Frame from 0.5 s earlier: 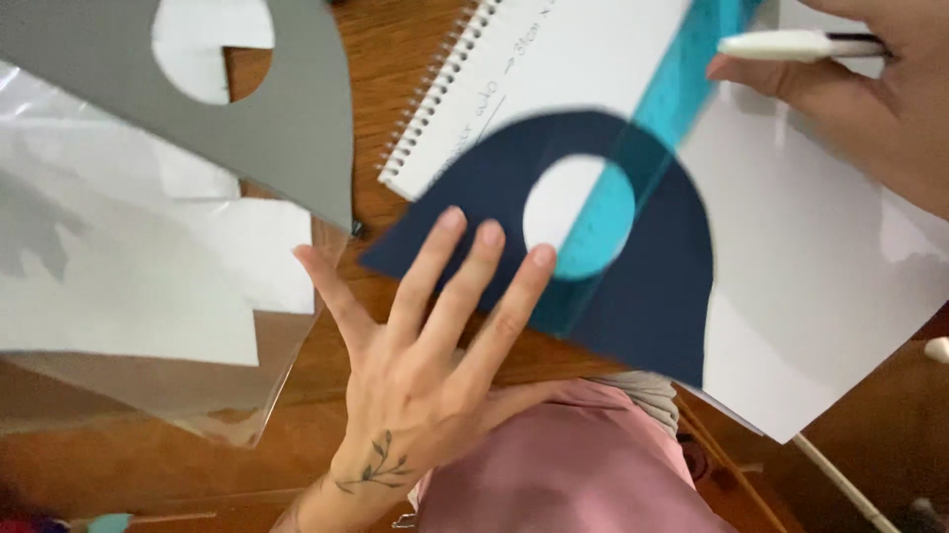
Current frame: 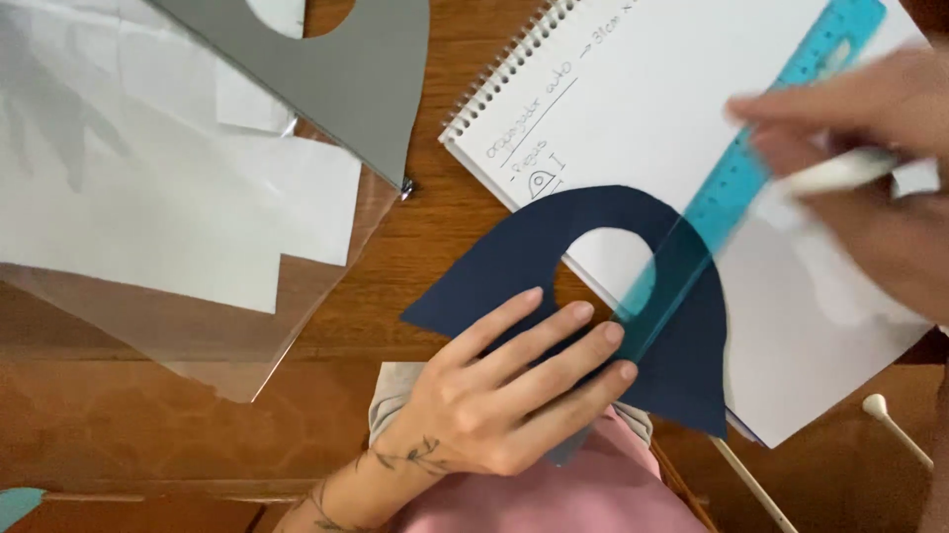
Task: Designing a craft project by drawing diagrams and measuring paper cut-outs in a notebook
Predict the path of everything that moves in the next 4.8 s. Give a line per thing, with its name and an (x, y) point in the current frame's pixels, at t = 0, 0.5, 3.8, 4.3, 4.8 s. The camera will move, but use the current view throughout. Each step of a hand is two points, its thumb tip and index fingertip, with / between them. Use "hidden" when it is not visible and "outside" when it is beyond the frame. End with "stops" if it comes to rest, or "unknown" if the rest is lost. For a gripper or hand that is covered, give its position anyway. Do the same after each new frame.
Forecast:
translucent turquoise ruler: (712, 222) (702, 250) (686, 251) (689, 255) (695, 242)
black pen with white cap: (882, 163) (637, 57) hidden hidden (716, 82)
left hand: (611, 381)/(631, 363) (599, 372)/(619, 364) (592, 347)/(611, 350) (598, 347)/(615, 349) (592, 359)/(615, 352)
right hand: (787, 143)/(738, 92) (667, 30)/(645, 13) unknown

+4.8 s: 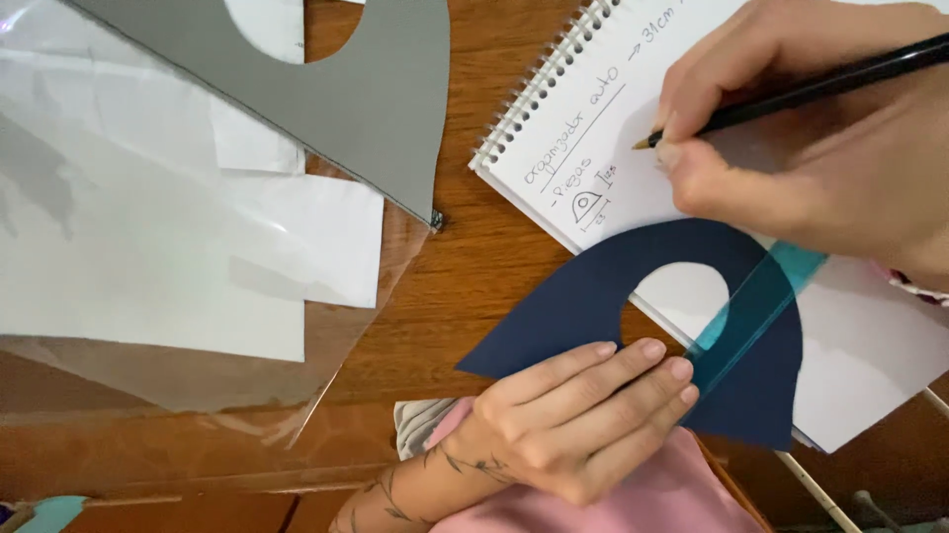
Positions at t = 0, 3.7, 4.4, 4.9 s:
navy blue cut-out with round hole: (655, 348) (759, 366) (734, 325) (711, 302)
translucent turquoise ruler: (783, 271) (749, 146) (819, 206) (825, 246)
black pen with white cap: (816, 89) (924, 251) (893, 267) (870, 303)
left hand: (669, 405)/(690, 391) (843, 435)/(859, 414) (794, 468)/(806, 401) (808, 449)/(779, 305)
right hand: (660, 138)/(677, 135) (938, 238)/outside (924, 236)/(912, 201) (898, 254)/(913, 221)

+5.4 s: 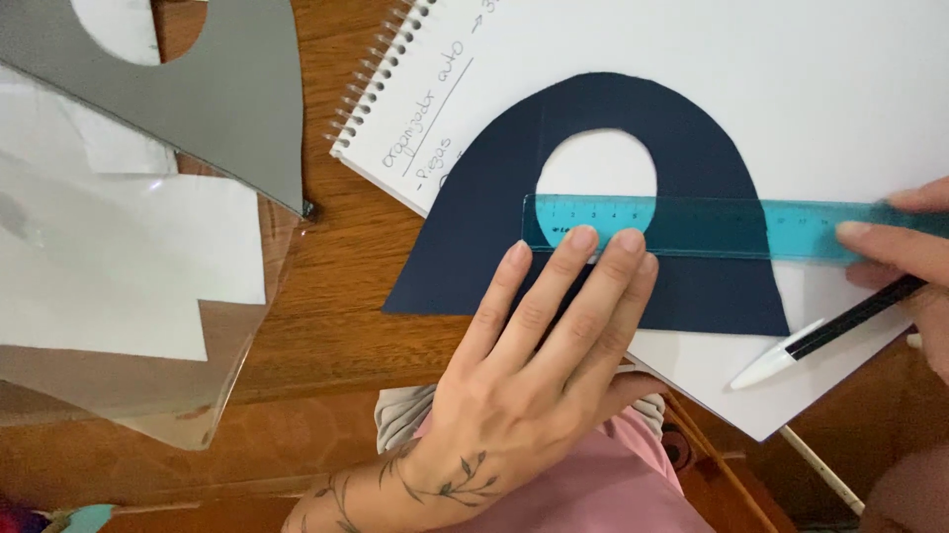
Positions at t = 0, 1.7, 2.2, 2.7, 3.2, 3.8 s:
navy blue cut-out with round hole: (593, 269) (693, 225) (699, 231) (698, 230) (691, 231) (698, 228)
translucent turquoise ruler: (756, 230) hidden (769, 230) (758, 241) (754, 262) (755, 262)
black pen with white cap: (845, 323) hidden (832, 355) (827, 356) (814, 364) (818, 361)
left hand: (679, 380)/(650, 261) (704, 431)/(645, 275) (738, 477)/(678, 273) (712, 478)/(659, 328) (677, 423)/(610, 286) (674, 395)/(606, 277)

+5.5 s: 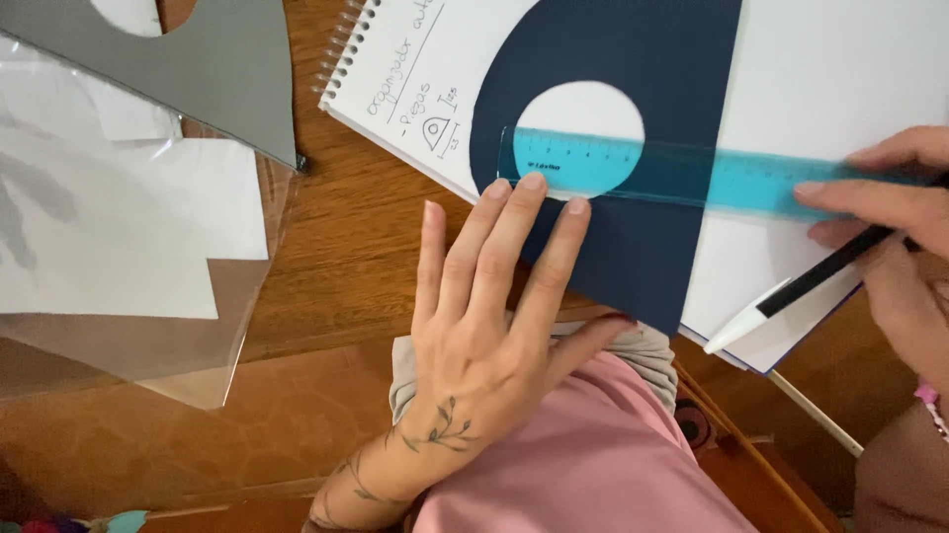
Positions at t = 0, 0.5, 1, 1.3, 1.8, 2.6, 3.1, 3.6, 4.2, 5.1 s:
navy blue cut-out with round hole: (664, 152) (655, 242) (632, 250) (613, 250) (607, 225) (633, 208) (637, 227) (645, 238) (644, 239) (598, 230)
translucent turquoise ruler: (734, 179) (807, 7) outside stops
black pen with white cap: (816, 278) (789, 117) outside (468, 13) outside outside outside outside outside outside
left hand: (642, 311)/(582, 203) (514, 296)/(589, 277) (553, 286)/(589, 255) (531, 288)/(569, 236) (549, 250)/(550, 202) (564, 247)/(572, 200) (558, 320)/(574, 318) (545, 318)/(568, 326) (553, 296)/(571, 294) (489, 265)/(513, 222)
right hand: (880, 219)/(818, 187) (836, 45)/(816, 8) (825, 60)/outside outside/(477, 9) (438, 104)/(449, 97) (455, 62)/(478, 37) (447, 63)/(461, 37) (456, 23)/(473, 5) outside/(498, 16) (460, 126)/(482, 109)

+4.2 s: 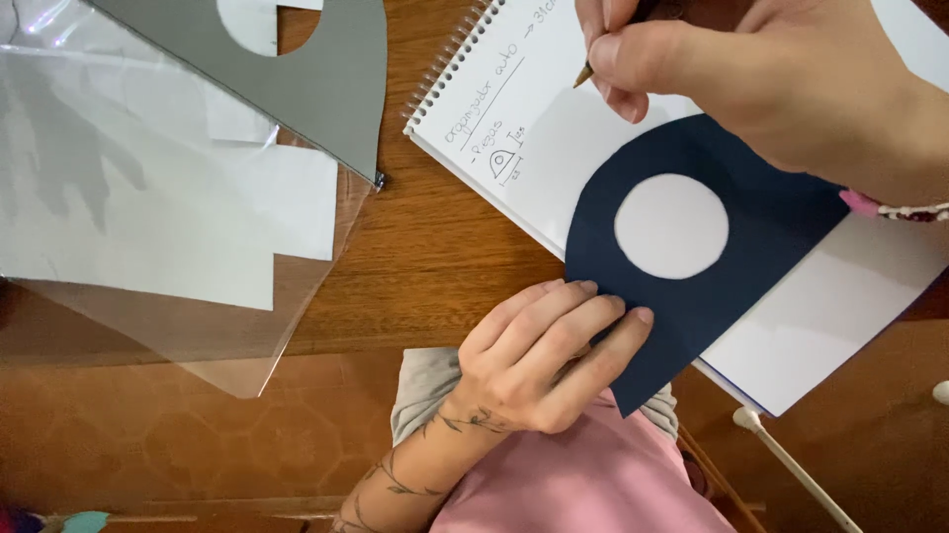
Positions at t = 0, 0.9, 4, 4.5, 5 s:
navy blue cut-out with round hole: (721, 269) (682, 256) (665, 221) (670, 223) (679, 229)
black pen with white cap: (638, 15) (678, 49) hidden hidden outside
left hand: (628, 314)/(642, 314) (570, 280)/(596, 244) (584, 247)/(586, 213) (582, 252)/(589, 213) (589, 253)/(593, 219)
right hand: (589, 46)/(620, 68) (558, 155)/(584, 143) unknown

